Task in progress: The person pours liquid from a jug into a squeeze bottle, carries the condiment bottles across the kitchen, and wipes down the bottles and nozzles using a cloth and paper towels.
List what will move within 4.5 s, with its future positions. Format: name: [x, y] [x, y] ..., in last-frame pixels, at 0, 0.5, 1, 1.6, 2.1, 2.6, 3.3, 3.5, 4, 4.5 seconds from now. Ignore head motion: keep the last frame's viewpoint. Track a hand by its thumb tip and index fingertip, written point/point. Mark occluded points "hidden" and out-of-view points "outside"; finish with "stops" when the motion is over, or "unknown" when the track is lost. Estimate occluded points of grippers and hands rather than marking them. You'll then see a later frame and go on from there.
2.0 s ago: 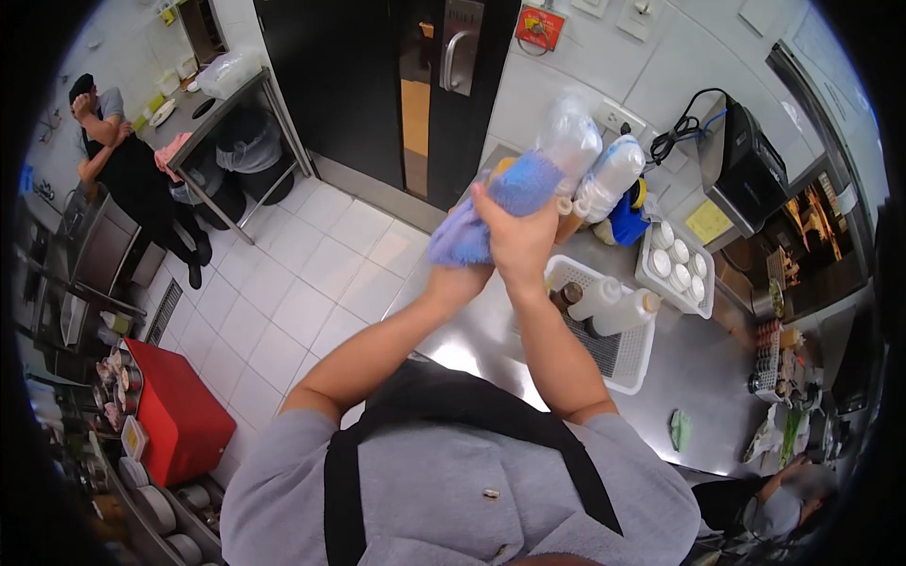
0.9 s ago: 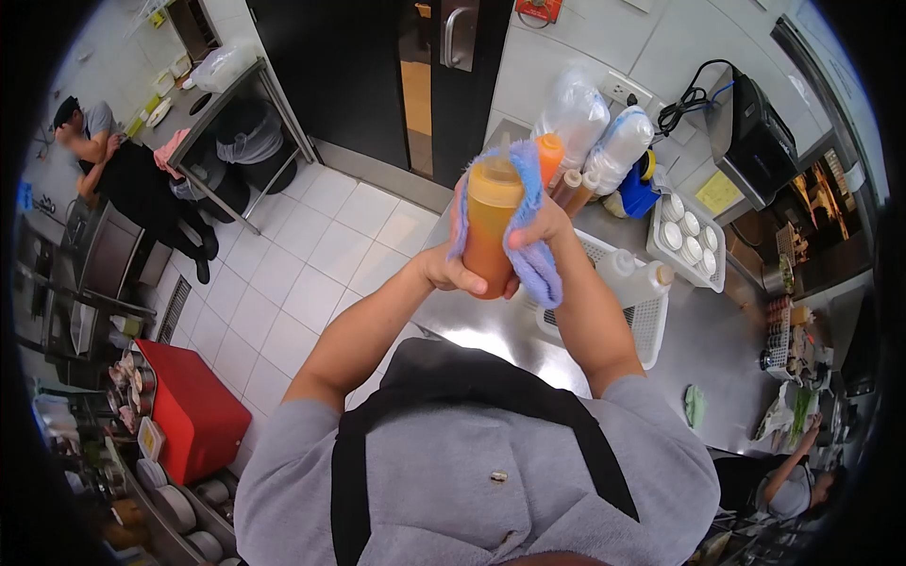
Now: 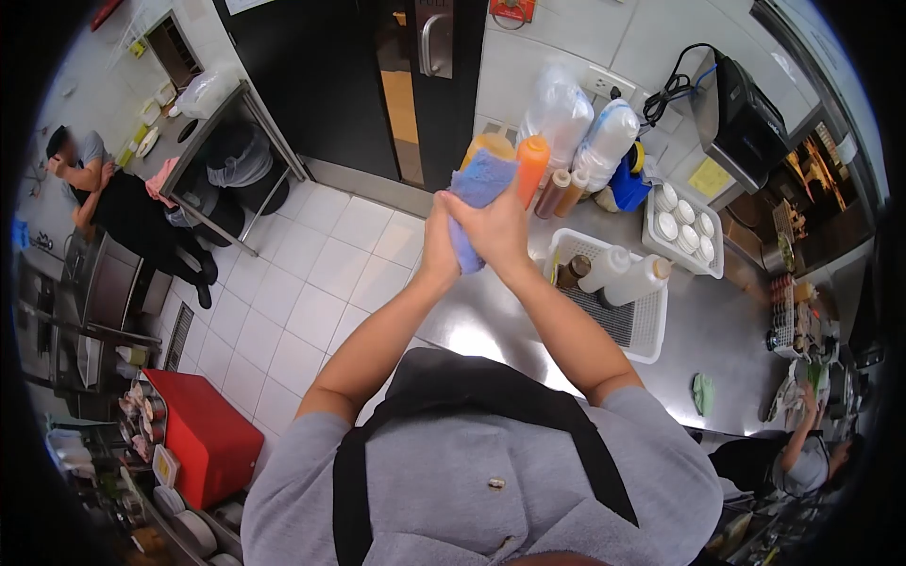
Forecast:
yellow squeeze bottle: [481, 173] [437, 163] [441, 158] [461, 238] [467, 247] [468, 261] [479, 247] [480, 243] [485, 232] [478, 233]
translucent nozzle cap: [493, 144] [430, 110] [433, 87] [458, 220] [467, 241] [469, 254] [474, 236] [479, 233] [485, 223] [485, 198]
blue-purple cloth: [477, 201] [560, 223] [572, 247] [535, 268] [494, 300] stops
left hand: [472, 202]/[466, 188] [460, 190]/[459, 176] [436, 191]/[477, 165] [483, 260]/[462, 230] [490, 260]/[469, 238] [483, 284]/[487, 258] [495, 263]/[484, 232] [499, 259]/[486, 232] [505, 253]/[494, 226] [489, 258]/[486, 232]
right hand: [455, 192]/[484, 171] [593, 199]/[572, 192] [621, 230]/[581, 212] [553, 237]/[539, 247] [453, 256]/[481, 239] [459, 271]/[477, 247] [472, 246]/[470, 206] [489, 242]/[481, 219] [482, 246]/[479, 204] [491, 215]/[473, 205]

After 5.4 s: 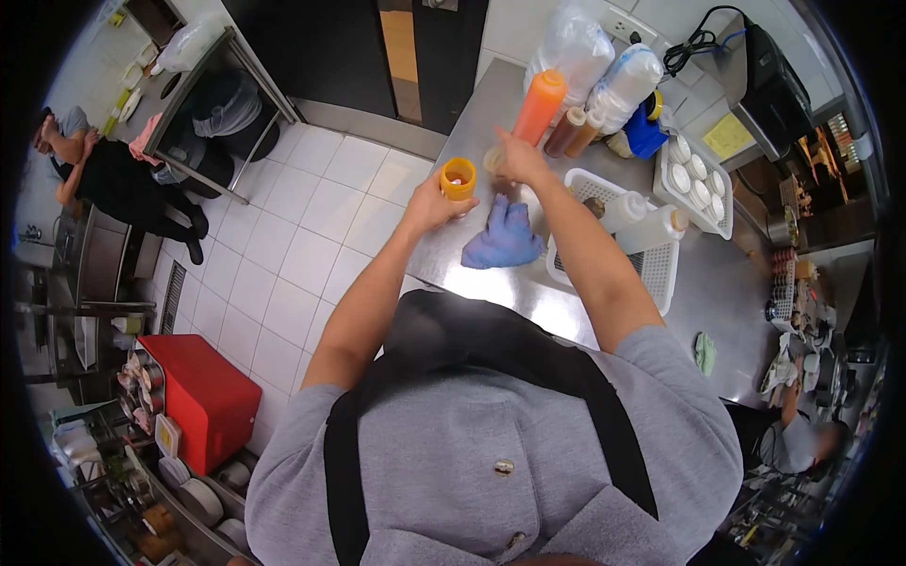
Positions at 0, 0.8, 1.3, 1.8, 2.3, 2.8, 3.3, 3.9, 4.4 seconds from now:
yellow squeeze bottle: [457, 181] [325, 315] [261, 489] [222, 508] [184, 530] [201, 558] outside outside [198, 562]
translucent nozzle cap: [495, 161] [440, 207] hidden hidden hidden hidden hidden hidden hidden
left hand: [476, 202]/[458, 170] [350, 322]/[322, 297] [266, 483]/[253, 481] [217, 495]/[216, 500] [175, 518]/[179, 525] [190, 549]/[199, 557] [198, 561]/outside [199, 564]/outside [188, 551]/[194, 557]
right hand: [502, 168]/[500, 126] [325, 233]/[317, 228] [201, 433]/[206, 436] [138, 435]/[150, 438] unknown

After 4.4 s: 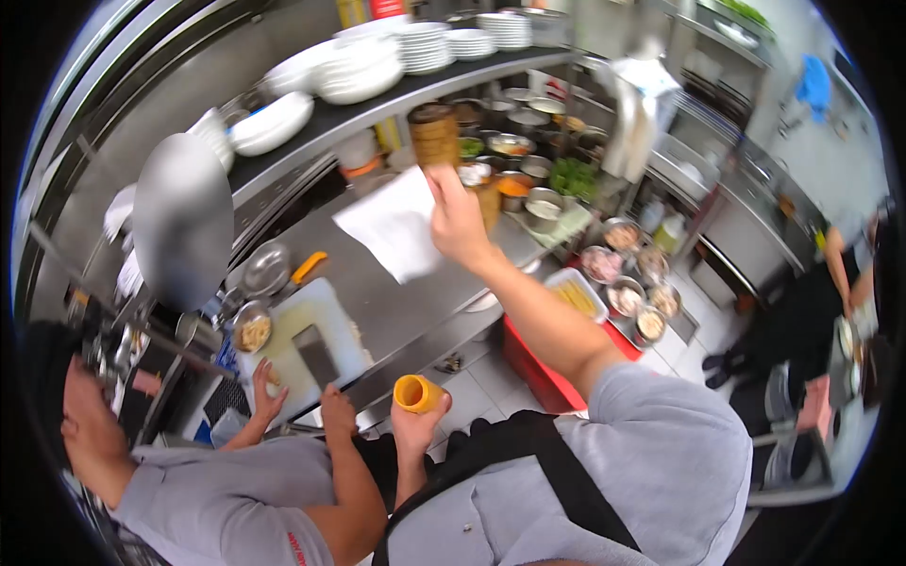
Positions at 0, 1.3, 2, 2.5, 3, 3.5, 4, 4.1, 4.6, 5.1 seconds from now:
yellow squeeze bottle: [418, 396] [796, 464] hidden hidden hidden [837, 400] [829, 374] [833, 369] [834, 374] hidden
white paper towel: [394, 224] [809, 449] [844, 414] [842, 423] [849, 386] [845, 384] [847, 358] [854, 349] [853, 361] [853, 387]
left hand: [449, 396]/[429, 382] [793, 483]/[801, 458] [828, 433]/[836, 414] [833, 444]/[836, 433] [843, 413]/[844, 397] [842, 408]/[844, 394] [830, 374]/[833, 363] [834, 376]/[834, 363] [838, 380]/[837, 364] [840, 400]/[845, 376]
right hand: [430, 187]/[427, 177] [801, 469]/[797, 458] [846, 423]/[849, 405] [842, 432]/[847, 417] [850, 395]/[854, 386] [846, 391]/[851, 378] [851, 357]/[850, 355] [860, 348]/[856, 350] [857, 366]/[854, 354] [853, 387]/[859, 371]

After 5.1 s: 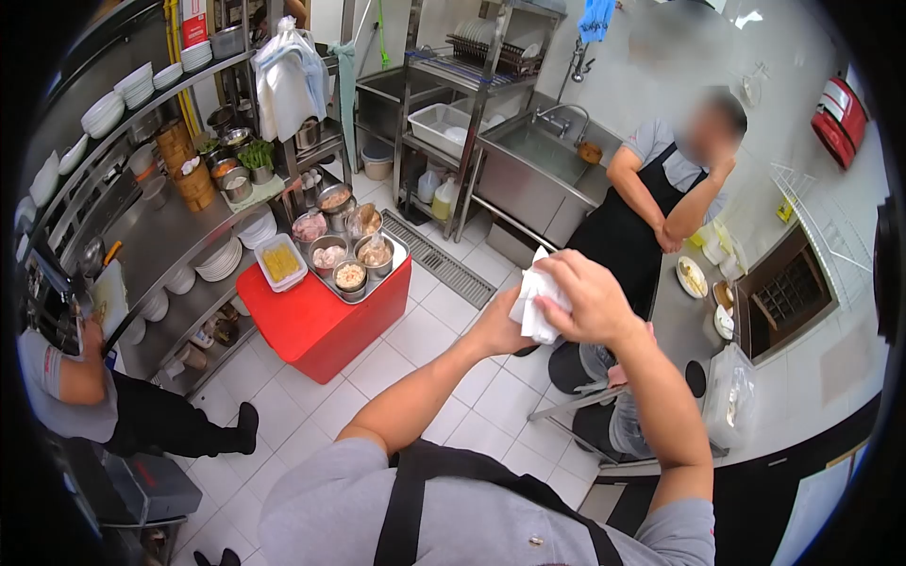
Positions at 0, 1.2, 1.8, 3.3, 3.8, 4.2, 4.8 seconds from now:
white paper towel: [538, 301] [496, 308] [501, 285] [502, 255] [492, 290] [540, 279] [664, 422]
left hand: [551, 334]/[552, 292] [507, 346]/[515, 323] [514, 318]/[519, 277] [539, 294]/[528, 258] [516, 325]/[531, 286] [573, 312]/[569, 289] [661, 454]/[675, 439]
right hand: [538, 303]/[546, 271] [500, 292]/[503, 276] [503, 270]/[511, 253] [514, 234]/[524, 220] [509, 267]/[510, 250] [562, 262]/[572, 252] [694, 423]/[702, 410]

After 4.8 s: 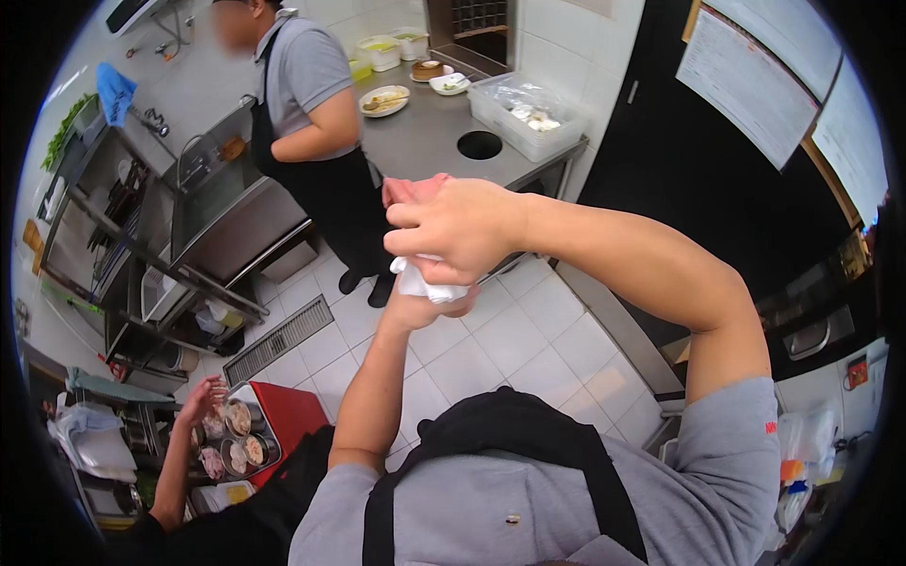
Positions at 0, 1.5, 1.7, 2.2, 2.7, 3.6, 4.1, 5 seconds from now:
yellow squeeze bottle: hidden hidden [521, 60] [524, 66] [681, 172] [781, 439] [798, 447] [792, 470]
translucent nozzle cap: hidden hidden hidden hidden [747, 484] [747, 484] [747, 484] [738, 515]
white paper towel: [425, 280] [524, 56] [550, 38] [532, 73] hidden hidden hidden hidden
left hand: [470, 297]/[464, 266] [543, 80]/[530, 68] [538, 83]/[519, 74] [541, 97]/[526, 86] [670, 197]/[674, 181] [755, 446]/[761, 430] [776, 452]/[783, 438] [732, 525]/[744, 522]
right hand: [424, 265]/[410, 248] [539, 56]/[536, 50] [563, 38]/[558, 39] [567, 107]/[571, 110] [576, 405]/[575, 417] [731, 504]/[735, 505] [736, 521]/[744, 522] [716, 547]/[724, 554]

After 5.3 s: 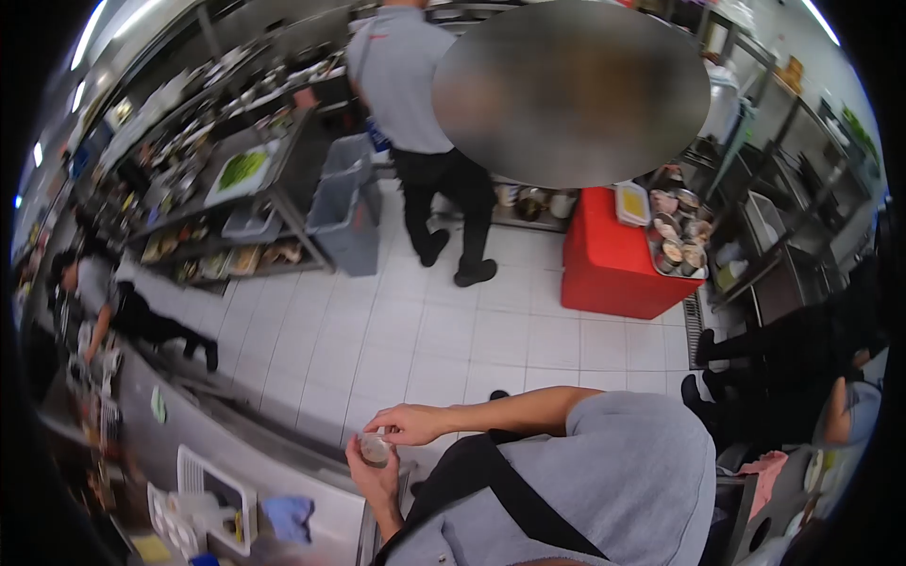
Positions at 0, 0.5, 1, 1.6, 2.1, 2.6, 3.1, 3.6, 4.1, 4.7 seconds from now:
translucent nozzle cap: [374, 450] [405, 370] hidden hidden hidden hidden hidden hidden [456, 208] hidden
white paper towel: hidden hidden hidden hidden outside outside outside outside outside [539, 150]
left hand: [392, 448]/[357, 434] [420, 369]/[396, 362] [406, 301]/[391, 307] [458, 251]/[444, 262] [464, 239]/[450, 250] [470, 234]/[455, 245] [474, 238]/[459, 248] [481, 248]/[465, 259] [466, 200]/[447, 203] [544, 174]/[541, 157]
right hand: [389, 439]/[367, 432] [525, 240]/[518, 241] [586, 66]/[578, 70] outside outside outside outside outside outside [543, 161]/[543, 156]

